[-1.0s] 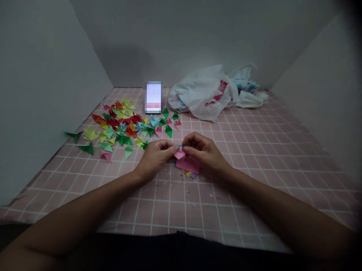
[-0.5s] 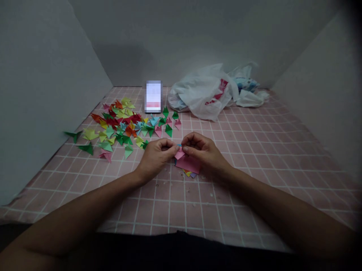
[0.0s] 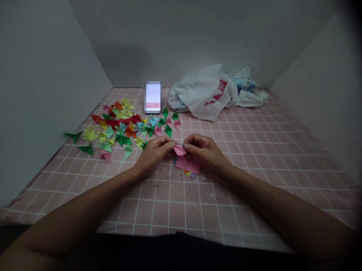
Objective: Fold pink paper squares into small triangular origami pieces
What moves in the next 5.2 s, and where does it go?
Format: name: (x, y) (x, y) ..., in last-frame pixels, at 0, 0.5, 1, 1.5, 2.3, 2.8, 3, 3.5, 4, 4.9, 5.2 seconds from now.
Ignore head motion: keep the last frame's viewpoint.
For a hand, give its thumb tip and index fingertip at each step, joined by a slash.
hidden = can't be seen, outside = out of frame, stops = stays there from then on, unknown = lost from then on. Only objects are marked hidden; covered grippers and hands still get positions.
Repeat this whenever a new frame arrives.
left hand: (179, 143)/(178, 146) (180, 147)/(176, 146) stops

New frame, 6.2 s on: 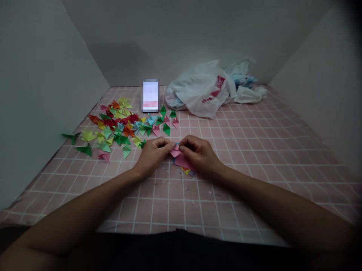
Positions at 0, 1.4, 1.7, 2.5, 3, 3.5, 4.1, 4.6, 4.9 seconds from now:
folded pink origami paper: (176, 151) (178, 152) (179, 151) (177, 144) stops
left hand: (178, 143)/(176, 150) (175, 146)/(177, 148) (179, 145)/(178, 145) (178, 143)/(175, 142) (181, 144)/(178, 142) (182, 145)/(178, 145) (181, 147)/(176, 147) stops
right hand: (180, 147)/(180, 152) (180, 147)/(182, 150) (182, 145)/(184, 149) (181, 147)/(180, 152) (181, 144)/(184, 147) (181, 143)/(185, 148) (179, 145)/(186, 149) (178, 143)/(186, 143) (178, 145)/(185, 151)

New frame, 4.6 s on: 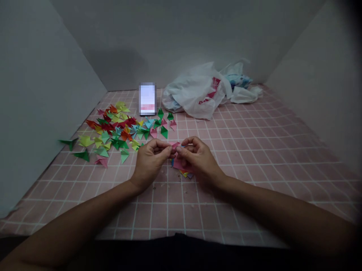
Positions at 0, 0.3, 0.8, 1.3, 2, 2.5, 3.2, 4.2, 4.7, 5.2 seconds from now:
right hand: (175, 146)/(184, 146) (175, 148)/(183, 154) (175, 149)/(181, 153) (175, 149)/(181, 154) (174, 149)/(180, 155) (175, 151)/(181, 159) (175, 151)/(184, 157) (175, 151)/(182, 155) (175, 151)/(177, 149) (177, 151)/(181, 154)

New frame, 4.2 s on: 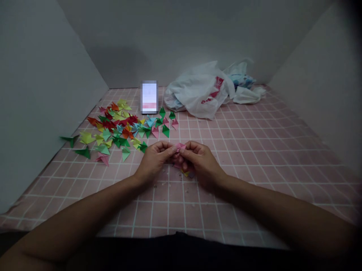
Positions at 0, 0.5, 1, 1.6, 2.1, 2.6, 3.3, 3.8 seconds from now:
right hand: (177, 150)/(184, 155) (177, 150)/(179, 148) (179, 150)/(183, 153) (180, 150)/(185, 152) (180, 149)/(187, 152) (178, 150)/(185, 153) (177, 147)/(185, 150) (176, 149)/(184, 155)

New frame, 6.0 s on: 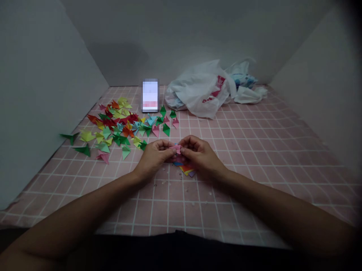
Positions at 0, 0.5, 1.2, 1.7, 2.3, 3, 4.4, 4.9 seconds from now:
left hand: (184, 149)/(175, 149) (180, 150)/(177, 148) (179, 148)/(178, 146) (177, 147)/(177, 145) (177, 142)/(176, 147) (177, 144)/(175, 146) stops
right hand: (177, 150)/(180, 148) (183, 148)/(180, 149) (185, 146)/(182, 152) (185, 146)/(182, 151) (186, 146)/(182, 153) (185, 145)/(184, 153) (180, 148)/(179, 151) (182, 147)/(180, 150)

